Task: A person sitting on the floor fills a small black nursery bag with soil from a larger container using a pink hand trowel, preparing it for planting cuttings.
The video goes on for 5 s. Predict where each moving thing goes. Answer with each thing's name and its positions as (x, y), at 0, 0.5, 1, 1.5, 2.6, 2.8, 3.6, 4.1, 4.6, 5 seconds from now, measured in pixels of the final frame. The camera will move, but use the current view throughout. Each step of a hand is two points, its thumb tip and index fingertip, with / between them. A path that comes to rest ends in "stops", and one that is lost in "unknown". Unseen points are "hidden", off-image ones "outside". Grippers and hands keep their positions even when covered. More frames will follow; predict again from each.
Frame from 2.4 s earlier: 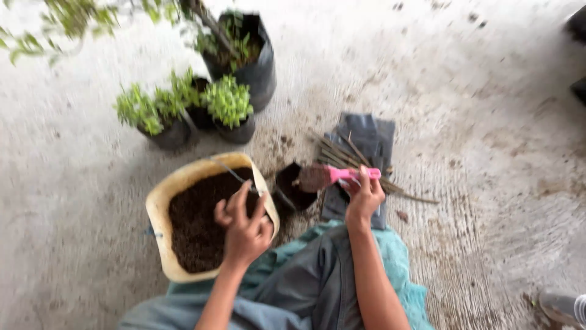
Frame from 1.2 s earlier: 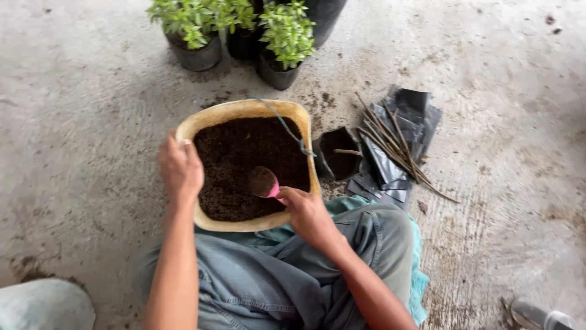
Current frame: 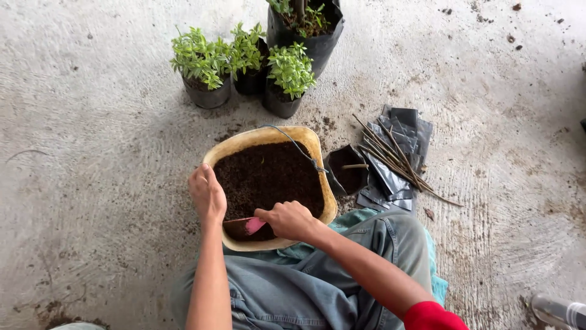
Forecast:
pink hand trowel: (252, 225) (297, 172) (276, 199) (238, 183) (276, 195) (278, 213) (278, 186) (286, 181) (347, 183) (413, 184)
cream plastic soil container: (269, 187) (267, 188) (270, 188) (276, 187) (271, 188) (271, 187) (269, 188) (273, 189) (261, 191) (256, 193)
left hand: (203, 162)/(207, 163) (204, 164)/(207, 165) (203, 163)/(206, 164) (196, 168)/(206, 166) (199, 166)/(205, 164) (199, 166)/(205, 164) (202, 163)/(210, 167) (207, 162)/(209, 163) (200, 168)/(197, 169) (208, 176)/(186, 165)
right hand: (273, 219)/(260, 213) (309, 178)/(310, 179) (290, 204)/(283, 194) (248, 194)/(243, 185) (286, 204)/(278, 192) (283, 221)/(276, 212) (284, 192)/(282, 183) (293, 187)/(291, 177) (356, 191)/(351, 177) (422, 191)/(417, 184)

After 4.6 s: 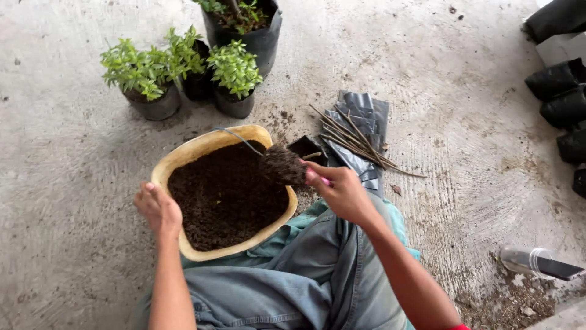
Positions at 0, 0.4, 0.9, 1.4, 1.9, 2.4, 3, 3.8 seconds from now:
pink hand trowel: (298, 171) (366, 161) (332, 156) (323, 159) (323, 158) (320, 158) (320, 157) (319, 151)
cream plastic soil container: (224, 193) (221, 194) (248, 181) stops
left hand: (146, 181)/(148, 182) (151, 188)/(128, 180) (299, 175)/(295, 148) (311, 179)/(315, 148) stops
right hand: (307, 177)/(303, 164) (375, 167)/(371, 160) (336, 163)/(336, 157) (328, 166)/(327, 156) stops

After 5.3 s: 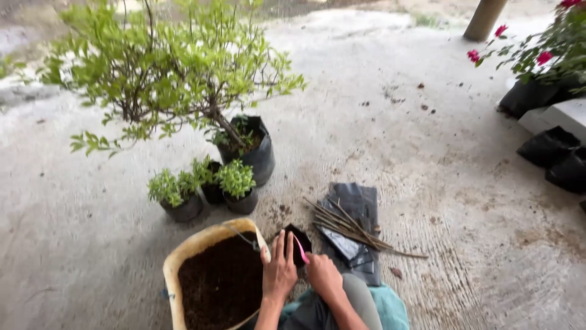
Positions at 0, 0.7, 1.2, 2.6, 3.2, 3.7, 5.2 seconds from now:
pink hand trowel: (300, 250) (303, 250) (306, 249) (302, 260) (301, 253) (301, 254) (313, 258)
left hand: (291, 258)/(289, 232) (285, 267)/(289, 235) (289, 272)/(291, 239) (293, 277)/(290, 245) (294, 279)/(292, 246) (292, 279)/(293, 247) (282, 276)/(286, 242)
right hand: (310, 267)/(307, 259) (288, 237)/(295, 239) (307, 254)/(310, 245) (303, 256)/(305, 251) (301, 255)/(304, 250) (303, 256)/(305, 250) (312, 260)/(313, 254)

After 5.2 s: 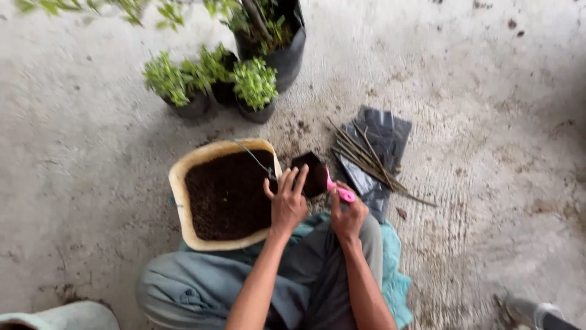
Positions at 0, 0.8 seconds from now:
pink hand trowel: (334, 188) (327, 175)
left hand: (296, 196)/(307, 165) (304, 198)/(316, 175)
right hand: (333, 190)/(335, 185) (329, 178)/(327, 176)

